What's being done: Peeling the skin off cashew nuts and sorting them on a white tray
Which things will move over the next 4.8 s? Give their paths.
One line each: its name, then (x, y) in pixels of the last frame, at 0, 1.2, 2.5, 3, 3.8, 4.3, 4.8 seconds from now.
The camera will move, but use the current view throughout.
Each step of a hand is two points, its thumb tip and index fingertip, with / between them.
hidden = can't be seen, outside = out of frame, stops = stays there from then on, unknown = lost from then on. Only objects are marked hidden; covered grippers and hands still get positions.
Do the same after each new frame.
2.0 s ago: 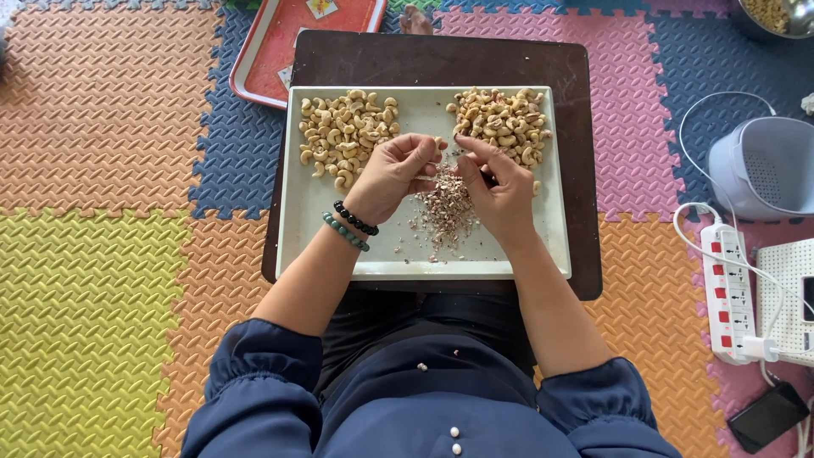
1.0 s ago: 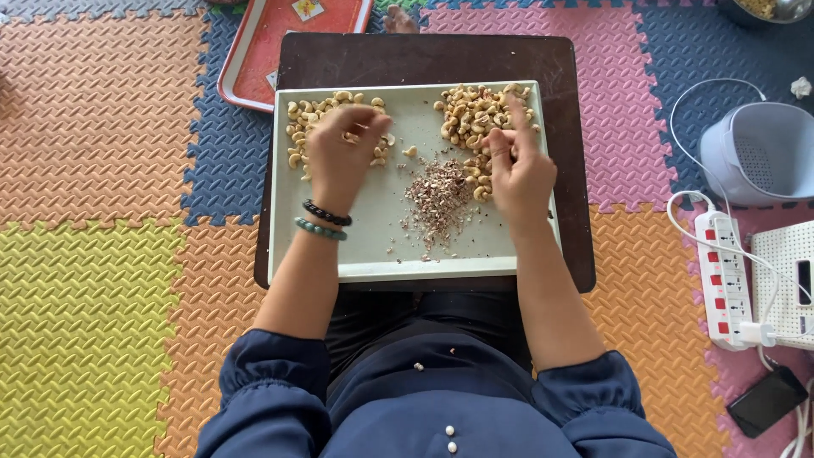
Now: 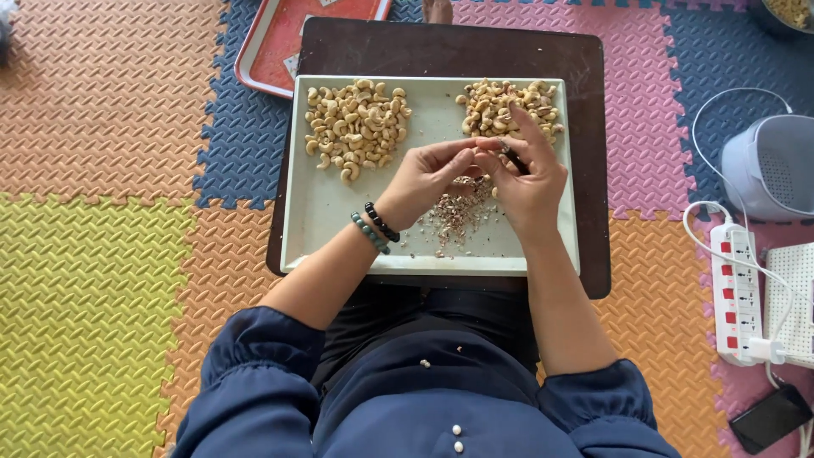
small black-handled peeling knife: (515, 159) (497, 175) (495, 174) (505, 171) (498, 173) stops
cashew nut: (476, 151) (455, 139) (458, 138) (461, 143) (458, 140) (462, 145) (458, 139)
left hand: (474, 152)/(484, 136) (457, 152)/(454, 123) (454, 147)/(461, 130) (455, 148)/(465, 130) (449, 146)/(458, 127) (454, 151)/(462, 135) (450, 145)/(460, 121)
right hand: (477, 156)/(515, 104) (465, 152)/(461, 136) (464, 151)/(462, 140) (475, 145)/(475, 135) (468, 150)/(465, 131) (473, 146)/(470, 139) (467, 148)/(466, 133)

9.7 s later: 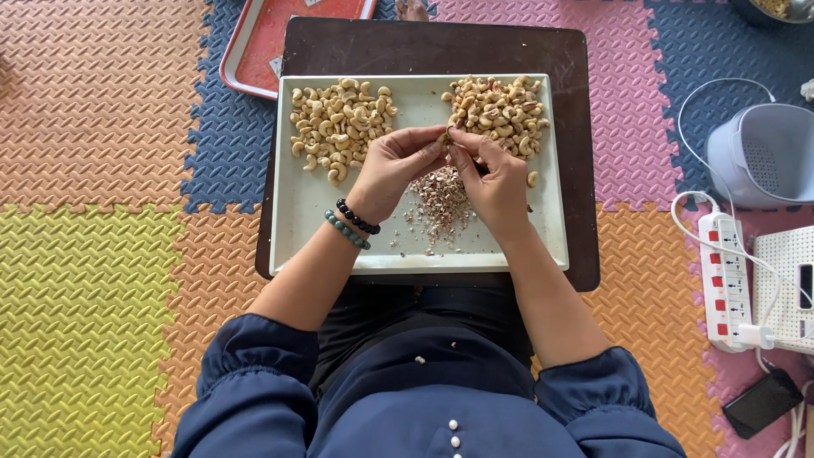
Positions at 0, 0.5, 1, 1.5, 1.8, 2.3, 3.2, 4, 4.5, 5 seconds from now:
left hand: (442, 144)/(444, 128) (440, 142)/(443, 123) (443, 147)/(444, 128) (443, 146)/(444, 128) (445, 147)/(446, 132) (442, 147)/(443, 127) (430, 133)/(440, 122) (430, 133)/(443, 126) (439, 155)/(445, 124) (432, 144)/(446, 120)

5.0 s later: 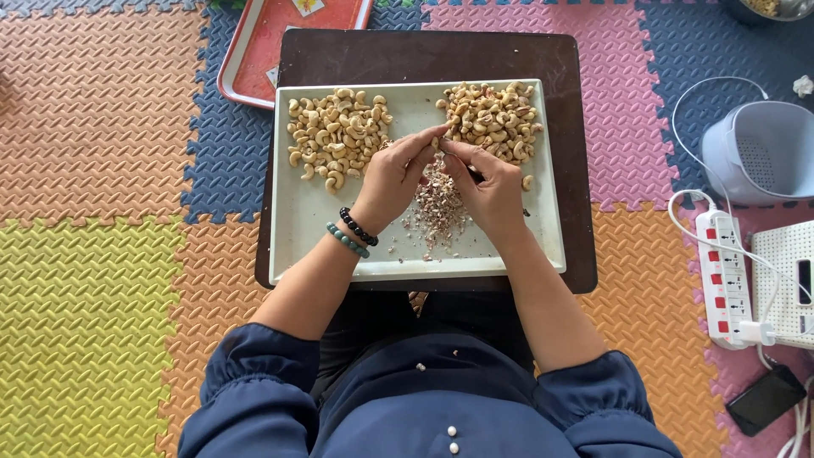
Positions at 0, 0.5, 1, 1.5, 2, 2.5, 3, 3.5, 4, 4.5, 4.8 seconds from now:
left hand: (428, 150)/(442, 127) (428, 146)/(443, 130) (420, 139)/(441, 133) (425, 143)/(441, 136) (438, 154)/(441, 135) (424, 141)/(437, 133) (425, 143)/(434, 137) (423, 142)/(436, 146) (422, 139)/(434, 130) stops
right hand: (444, 154)/(441, 142) (446, 155)/(441, 139) (455, 149)/(448, 126) (441, 157)/(439, 136) (451, 153)/(442, 140) (436, 158)/(435, 149) stops

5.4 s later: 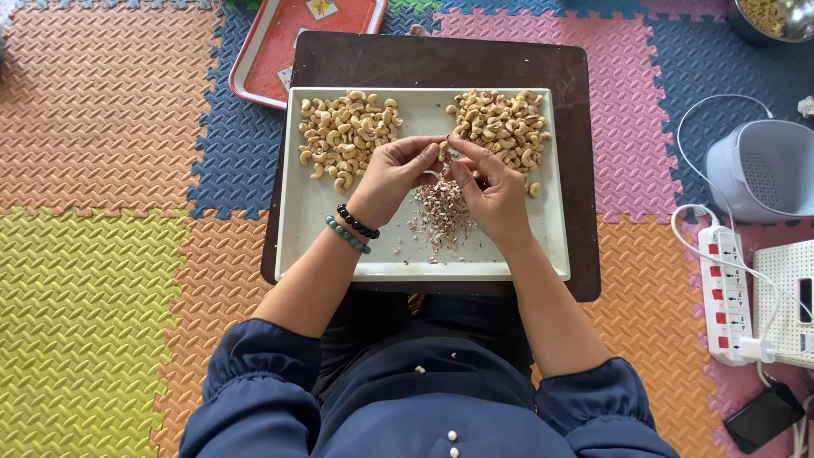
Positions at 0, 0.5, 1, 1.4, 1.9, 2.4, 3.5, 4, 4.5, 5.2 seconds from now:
small black-handled peeling knife: (481, 178) (485, 181) (496, 175) (501, 173) (515, 178) (490, 170) (485, 179) (483, 181) (491, 178) (485, 183)
cashew nut: hidden hidden hidden hidden hidden (457, 156) (445, 146) (448, 152) (440, 148) (447, 158)
left hand: (437, 147)/(444, 139) (437, 148)/(444, 145) (440, 149)/(447, 143) (444, 151)/(443, 130) (428, 150)/(438, 140) (453, 159)/(458, 147) (445, 154)/(445, 128) (447, 159)/(445, 134) (448, 161)/(439, 137) (449, 166)/(438, 136)
right hand: (452, 162)/(450, 140) (453, 160)/(444, 144) (476, 151)/(471, 130) (482, 151)/(479, 127) (475, 162)/(473, 125) (458, 163)/(488, 118) (452, 159)/(449, 146) (451, 163)/(452, 144) (464, 155)/(464, 138) (456, 156)/(450, 147)

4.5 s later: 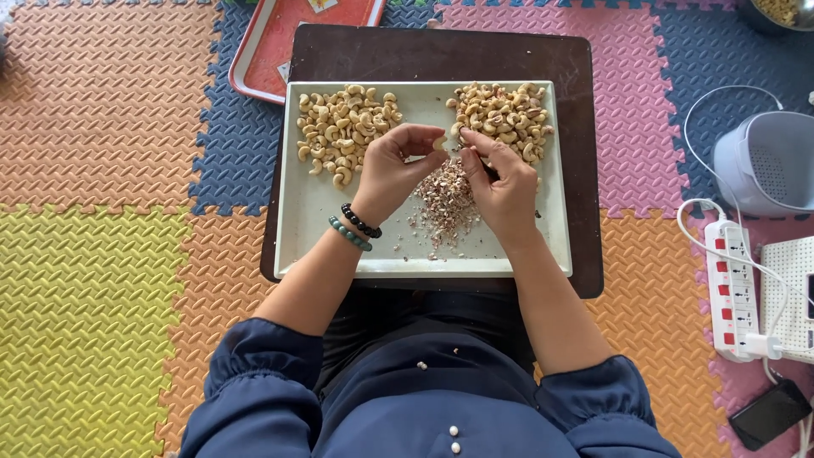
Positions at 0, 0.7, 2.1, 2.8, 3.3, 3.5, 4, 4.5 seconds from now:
small black-handled peeling knife: (491, 173) (486, 178) (473, 156) (476, 155) (486, 148) (488, 150) (493, 151) (486, 149)
left hand: (447, 156)/(439, 131) (448, 161)/(438, 130) (442, 155)/(445, 136) (438, 142)/(446, 134) (449, 157)/(446, 141) (444, 154)/(444, 145) (433, 141)/(439, 138) (451, 162)/(451, 137)
right hand: (463, 149)/(463, 132) (455, 151)/(449, 141) (443, 154)/(453, 115) (444, 155)/(459, 116) (447, 150)/(472, 104) (446, 154)/(474, 102) (450, 150)/(477, 97) (449, 149)/(470, 108)

